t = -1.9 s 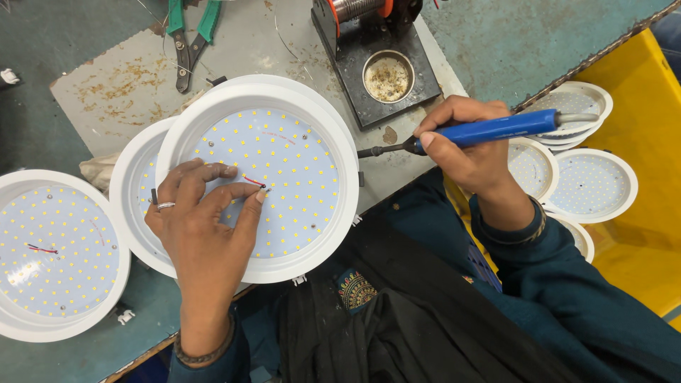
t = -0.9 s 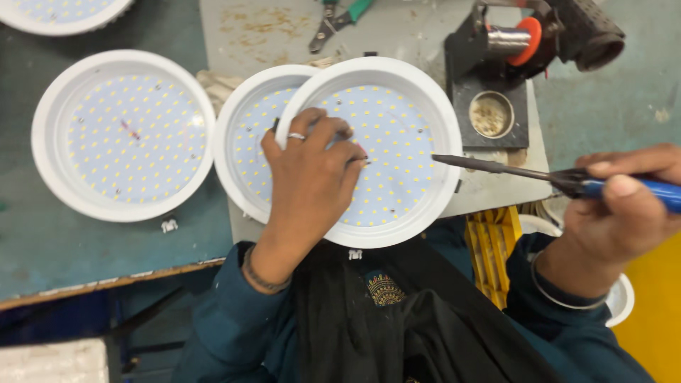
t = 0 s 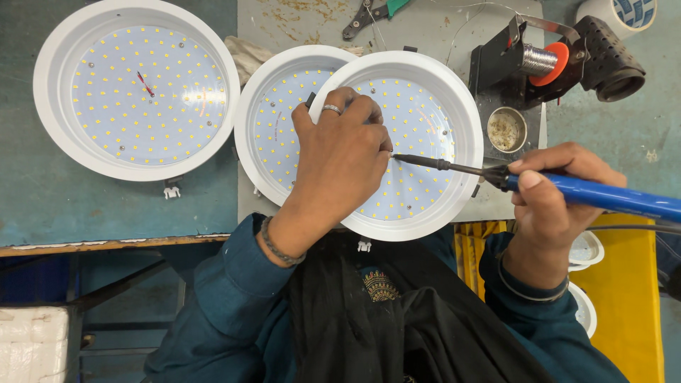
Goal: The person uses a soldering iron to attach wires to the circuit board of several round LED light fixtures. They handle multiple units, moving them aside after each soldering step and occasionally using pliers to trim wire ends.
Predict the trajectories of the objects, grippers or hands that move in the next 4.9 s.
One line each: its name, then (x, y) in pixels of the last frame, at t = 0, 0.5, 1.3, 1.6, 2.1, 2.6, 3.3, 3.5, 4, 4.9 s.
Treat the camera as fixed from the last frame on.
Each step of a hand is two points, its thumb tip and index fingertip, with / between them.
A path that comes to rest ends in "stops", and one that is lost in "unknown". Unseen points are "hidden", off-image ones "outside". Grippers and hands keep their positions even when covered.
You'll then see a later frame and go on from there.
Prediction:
blue soldering iron: (548, 186) (557, 174) (560, 175) (581, 163) (532, 81) (512, 111) (508, 163) (509, 168) (507, 173) (504, 173)
round white LED fixture: (395, 147) (397, 145) (400, 141) (398, 145) (370, 143) (399, 136) (408, 147) (411, 148) (413, 147) (411, 153)
left hand: (382, 155)/(380, 156) (385, 154)/(382, 156) (388, 149)/(386, 146) (363, 149)/(367, 119) (337, 203)/(315, 191) (418, 53)/(439, 21) (410, 156)/(397, 148) (411, 150)/(404, 129) (415, 170)/(413, 168) (412, 166)/(403, 167)
right hand: (538, 175)/(528, 171) (555, 162)/(541, 163) (566, 163)/(554, 163) (590, 162)/(577, 138) (494, 109)/(532, 57) (456, 155)/(513, 104) (457, 192)/(509, 162) (455, 194)/(511, 168) stops

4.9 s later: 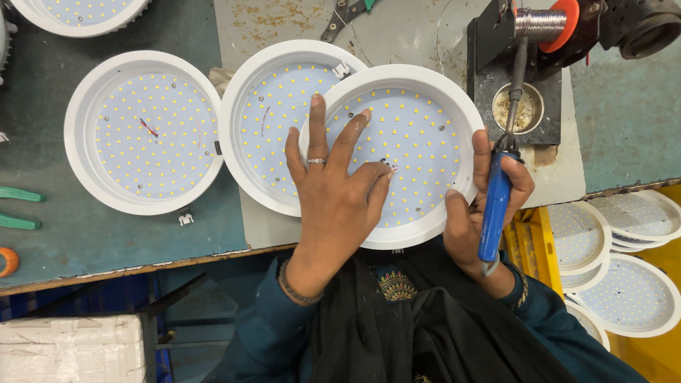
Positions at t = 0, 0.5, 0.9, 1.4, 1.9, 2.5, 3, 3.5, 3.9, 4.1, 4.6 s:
blue soldering iron: (501, 165) (525, 187) (603, 197) (553, 207) (531, 202) (532, 211) (541, 219) (486, 186) (519, 179) (503, 183) (468, 170)
round white LED fixture: (394, 157) (389, 155) (384, 156) (374, 159) (369, 163) (367, 164) (364, 164) (361, 164) (352, 118) (330, 109) (239, 75)
round white LED fixture: (368, 254) (368, 254) (368, 254) (368, 254) (368, 254) (368, 254) (368, 254) (368, 254) (368, 254) (368, 254) (353, 175)
left hand: (389, 174)/(381, 176) (379, 173)/(371, 178) (377, 175)/(369, 180) (370, 176)/(362, 181) (367, 178)/(358, 181) (366, 180)/(358, 183) (365, 177)/(358, 181) (359, 174)/(351, 168) (280, 64)/(263, 32) unknown
right hand: (453, 195)/(501, 163) (458, 206)/(517, 190) (601, 242)/(640, 190) (574, 205)/(573, 186) (534, 196)/(520, 185) (529, 201)/(524, 188) (542, 212)/(564, 193) (482, 219)/(504, 174) (480, 202)/(523, 165) (469, 204)/(509, 167) (423, 192)/(465, 158)

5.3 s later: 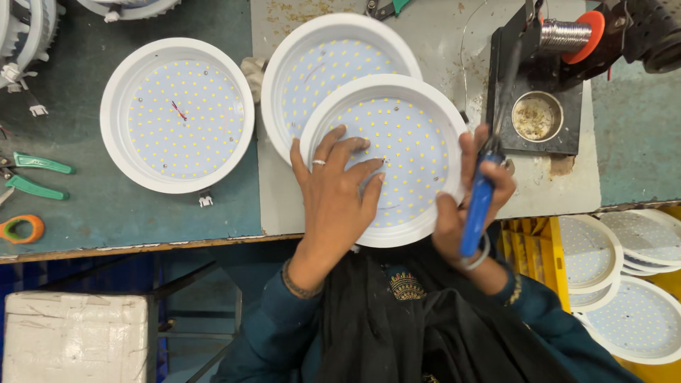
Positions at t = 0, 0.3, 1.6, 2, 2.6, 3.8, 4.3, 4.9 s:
blue soldering iron: (488, 170) (483, 182) outside (515, 186) (481, 172) (477, 174) (478, 175) (525, 192)
left hand: (379, 179)/(378, 167) (382, 169)/(378, 167) (398, 172)/(393, 167) (388, 163)/(381, 162) (380, 163)/(375, 159) (387, 176)/(385, 172) (384, 174)/(381, 172) (379, 174)/(374, 177)
right hand: (443, 195)/(480, 164) (441, 205)/(474, 182) (669, 218)/outside (494, 209)/(505, 171) (458, 197)/(468, 166) (460, 195)/(470, 164) (463, 197)/(471, 165) (536, 243)/(549, 182)

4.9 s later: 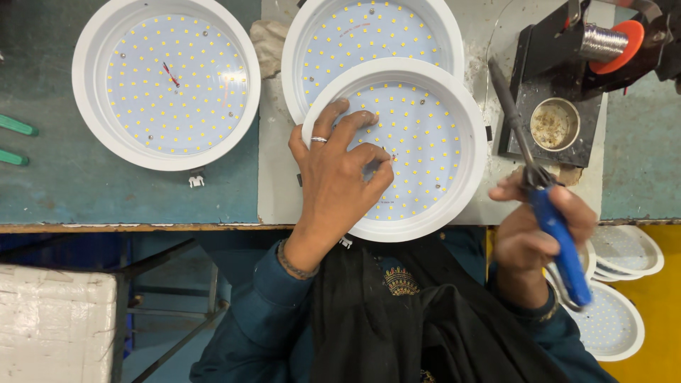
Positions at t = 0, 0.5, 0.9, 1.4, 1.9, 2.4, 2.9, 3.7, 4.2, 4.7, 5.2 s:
blue soldering iron: (541, 197) (525, 212) (513, 208) (524, 216) (504, 209) (542, 209) outside (481, 73) stops
round white LED fixture: (394, 150) (391, 151) (389, 152) (387, 153) (386, 154) (387, 152) (385, 157) (357, 160) (350, 149) (346, 157) (347, 151)
green-handled wire stripper pliers: outside outside outside outside outside outside outside outside outside (437, 33) (446, 99)
left hand: (387, 164)/(381, 167) (384, 164)/(376, 167) (382, 164)/(374, 168) (381, 167)/(371, 169) (380, 167)/(372, 168) (382, 167)/(373, 167) (382, 171)/(375, 166) (288, 150)/(277, 112) (321, 174)/(306, 144) (343, 163)/(346, 148) (350, 155)/(351, 149)
right hand: (545, 250)/(563, 188) (539, 209)/(526, 187) (523, 192)/(507, 181) (531, 192)/(518, 179) (511, 185)/(499, 172) (571, 192)/(574, 179) outside (498, 62)/(493, 61) outside unknown

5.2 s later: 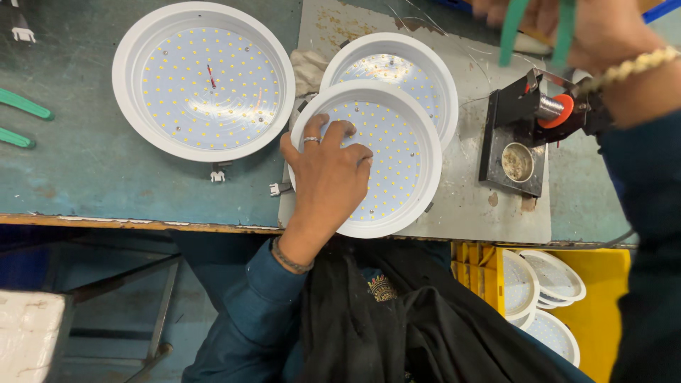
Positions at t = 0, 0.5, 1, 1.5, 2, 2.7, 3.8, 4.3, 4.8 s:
green-handled wire stripper pliers: (456, 126) (464, 175) (443, 171) (463, 209) (443, 184) (437, 191) (434, 197) (439, 194) (505, 80)
left hand: (368, 163)/(368, 158) (372, 165)/(367, 165) (363, 169)/(359, 176) (359, 167)/(355, 166) (363, 168)/(358, 171) (366, 168)/(361, 172) (368, 172)/(361, 179) (366, 172)/(360, 178) (371, 171)/(367, 173)

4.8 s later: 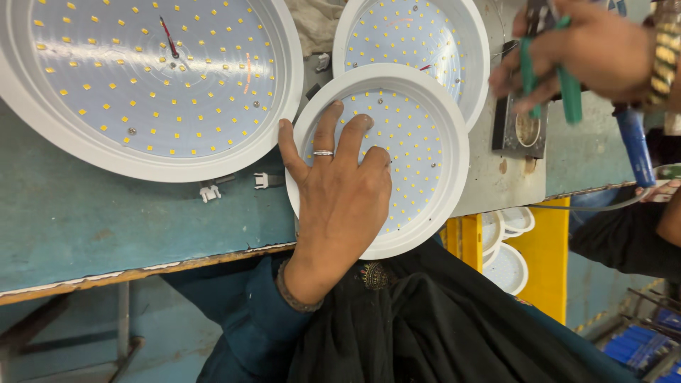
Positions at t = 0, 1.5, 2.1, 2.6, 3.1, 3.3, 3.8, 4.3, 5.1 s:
round white LED fixture: (378, 161) (375, 165) (374, 132) (352, 168) (357, 169) (372, 175) (379, 230) (376, 173) (377, 181)
green-handled wire stripper pliers: (546, 48) hidden hidden (507, 12) (542, 84) stops
left hand: (383, 168)/(377, 169) (378, 178)/(378, 174) (386, 152)/(387, 138) (351, 166)/(342, 164) (350, 182)/(349, 168) (344, 175)/(334, 176) (337, 241)/(355, 215) (386, 159)/(397, 145) (385, 192)/(383, 187)
right hand: (528, 60)/(515, 39) outside outside (484, 21)/outside (466, 107)/(481, 78) (410, 107)/(422, 62) (422, 209)/(437, 159) (429, 192)/(439, 150) (423, 214)/(430, 183)

